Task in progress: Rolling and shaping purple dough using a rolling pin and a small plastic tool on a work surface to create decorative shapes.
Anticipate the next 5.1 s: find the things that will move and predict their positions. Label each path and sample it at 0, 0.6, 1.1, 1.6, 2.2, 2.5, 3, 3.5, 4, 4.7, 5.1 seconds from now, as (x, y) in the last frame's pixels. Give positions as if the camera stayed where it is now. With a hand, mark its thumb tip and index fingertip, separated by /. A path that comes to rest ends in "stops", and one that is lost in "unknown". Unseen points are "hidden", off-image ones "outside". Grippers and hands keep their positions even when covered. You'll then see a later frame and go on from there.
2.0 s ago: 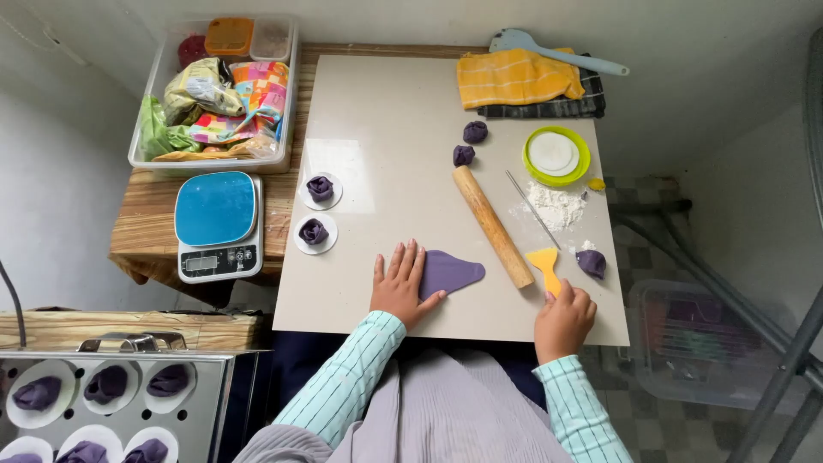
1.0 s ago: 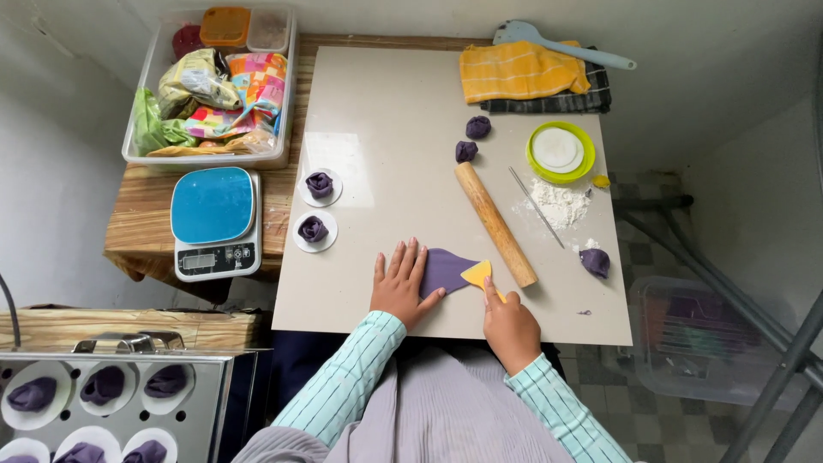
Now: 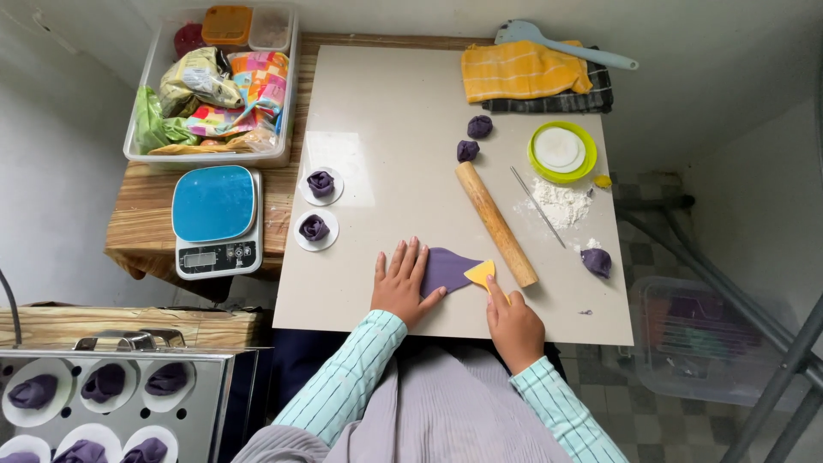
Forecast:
yellow plastic dough scraper: (489, 280) (566, 257) stops
wooden rolling pin: (495, 224) (495, 224) (489, 219) (450, 270) (442, 272) (445, 254) (442, 269) (437, 279) (436, 281) (439, 266) (437, 267)
left hand: (446, 289)/(427, 248) (434, 275)/(421, 245) (407, 266)/(398, 241) (419, 271)/(400, 244) (416, 256)/(407, 230) (420, 221)/(410, 194) (418, 244)/(407, 219) (410, 271)/(398, 242) (410, 273)/(397, 241) (409, 242)/(398, 224) (407, 243)/(395, 226)
right hand: (493, 301)/(488, 278) (538, 279)/(556, 264) (507, 260)/(520, 240) (496, 281)/(474, 262) (472, 257)/(480, 233) (485, 225)/(495, 195) (471, 249)/(489, 222) (467, 272)/(478, 246) (467, 272)/(478, 247) (469, 247)/(479, 228) (470, 248)/(478, 229)

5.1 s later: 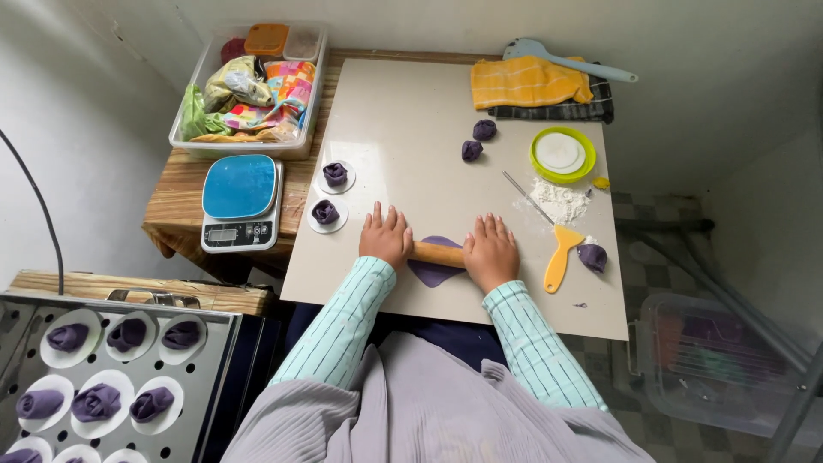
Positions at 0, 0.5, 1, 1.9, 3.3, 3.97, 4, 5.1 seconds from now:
left hand: (410, 230)/(402, 216) (408, 247)/(398, 227) (409, 247)/(394, 226) (430, 224)/(422, 204) (430, 222)/(420, 204) (420, 222)/(420, 196) (421, 221)/(418, 196) (423, 272)/(407, 240)
right hand: (469, 236)/(479, 220) (465, 250)/(473, 231) (465, 250)/(473, 231) (479, 230)/(494, 210) (477, 234)/(502, 212) (474, 226)/(482, 198) (472, 227)/(482, 197) (473, 265)/(479, 239)

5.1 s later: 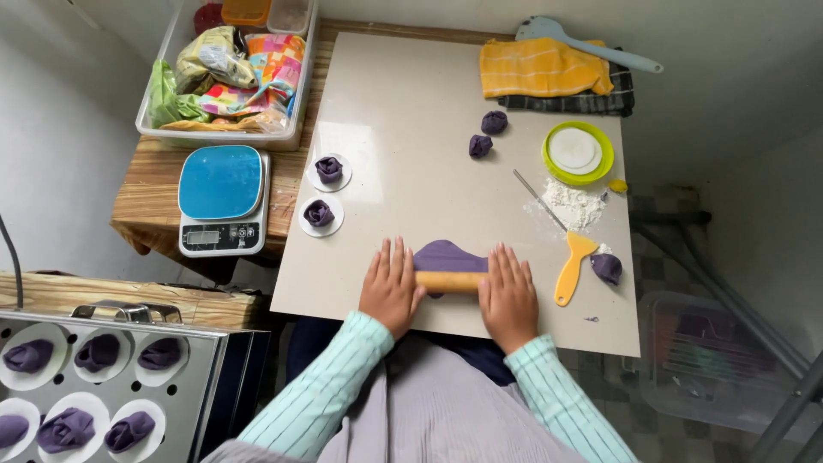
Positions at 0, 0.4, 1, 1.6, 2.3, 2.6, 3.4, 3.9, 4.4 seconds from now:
wooden rolling pin: (450, 282) (450, 272) (450, 293) (452, 248) (448, 265) (454, 243) (451, 249) (447, 260) (446, 259)
left hand: (427, 287)/(410, 251) (426, 263)/(412, 232) (422, 318)/(412, 275) (432, 214)/(414, 196) (427, 267)/(410, 229) (437, 212)/(418, 192) (430, 227)/(417, 208) (420, 261)/(412, 231) (419, 238)/(410, 238)
right hand: (481, 281)/(489, 253) (481, 259)/(495, 229) (480, 306)/(488, 275) (488, 220)/(502, 195) (489, 256)/(501, 232) (494, 219)/(510, 197) (486, 233)/(502, 212) (480, 253)/(490, 227) (475, 240)/(480, 216)

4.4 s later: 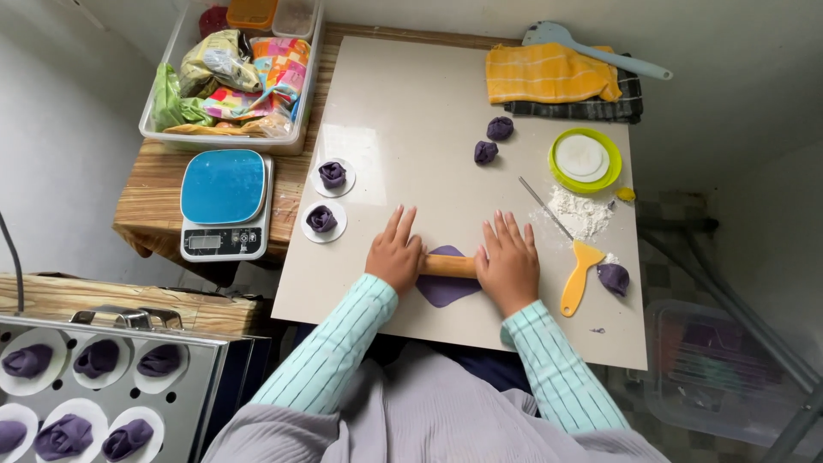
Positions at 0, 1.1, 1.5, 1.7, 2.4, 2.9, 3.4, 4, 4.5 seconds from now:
wooden rolling pin: (450, 266) (450, 268) (448, 288) (447, 300) (457, 256) (452, 286) (461, 256) (456, 280) (463, 265)
left hand: (424, 245)/(414, 244) (430, 250)/(416, 224) (424, 296)/(413, 257) (418, 321)/(411, 279) (439, 222)/(418, 194) (428, 293)/(412, 253) (441, 222)/(419, 198) (432, 279)/(416, 240) (438, 246)/(422, 220)
right hand: (480, 248)/(485, 223) (477, 249)/(493, 222) (478, 290)/(485, 263) (474, 320)/(483, 287) (493, 232)/(511, 208) (487, 291)/(505, 262) (500, 234)/(516, 213) (496, 283)/(510, 256) (502, 251)/(510, 231)

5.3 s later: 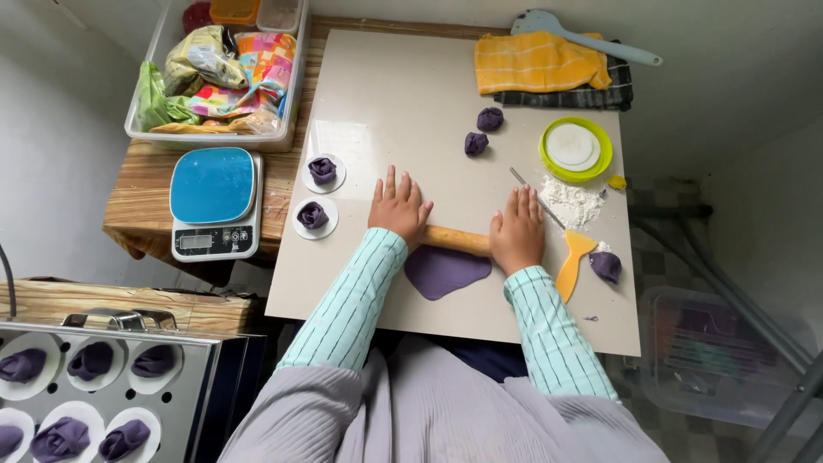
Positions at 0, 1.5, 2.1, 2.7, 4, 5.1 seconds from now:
wooden rolling pin: (458, 240) (484, 238) (455, 227) stops
left hand: (434, 203)/(416, 184) (418, 279)/(397, 249) (410, 278)/(394, 248) (412, 279)/(394, 248) (413, 280)/(395, 249) (465, 291)/(454, 247)
right hand: (498, 215)/(514, 192) (510, 266)/(521, 249) (432, 249)/(433, 236) (434, 247)/(433, 240) (458, 242)/(455, 230) (535, 254)/(543, 236)

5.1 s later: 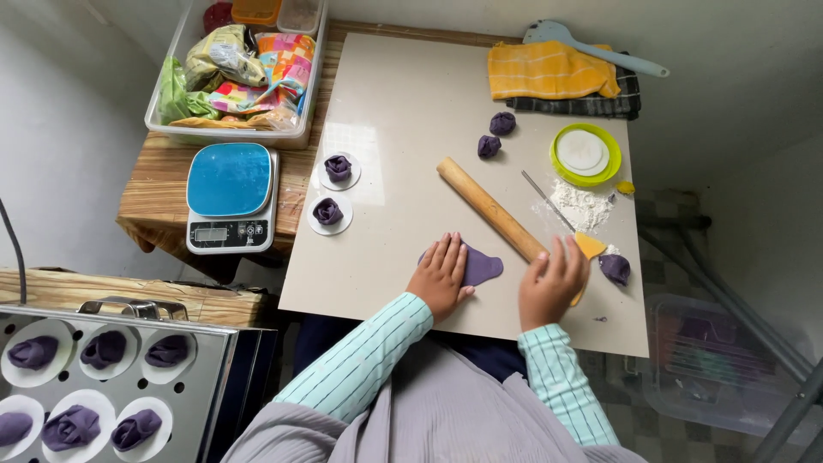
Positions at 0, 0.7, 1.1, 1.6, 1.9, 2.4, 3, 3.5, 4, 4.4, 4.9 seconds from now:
yellow plastic dough scraper: (585, 257) (599, 279) (522, 311) (501, 299) (490, 293) (480, 287) (470, 287) (468, 304) (463, 318) (446, 296) (462, 312)
flat sheet of purple dough: (468, 266) (468, 266) (468, 266) (468, 266) (455, 263) stops
left hand: (475, 290)/(465, 248) (450, 287)/(441, 251) (439, 286)/(429, 251) (441, 285)/(430, 252) (439, 283)/(429, 251) (438, 283)/(429, 252) (432, 280)/(428, 254) (422, 277)/(426, 254) (411, 273)/(415, 254) stops
right hand: (547, 255)/(555, 237) (600, 311)/(610, 301) (530, 325)/(527, 308) (509, 313)/(504, 297) (493, 304)/(491, 289) (483, 299)/(484, 286) (477, 302)/(477, 289) (474, 316)/(473, 304) (471, 332)/(467, 314) (452, 305)/(449, 295) (469, 332)/(469, 313)

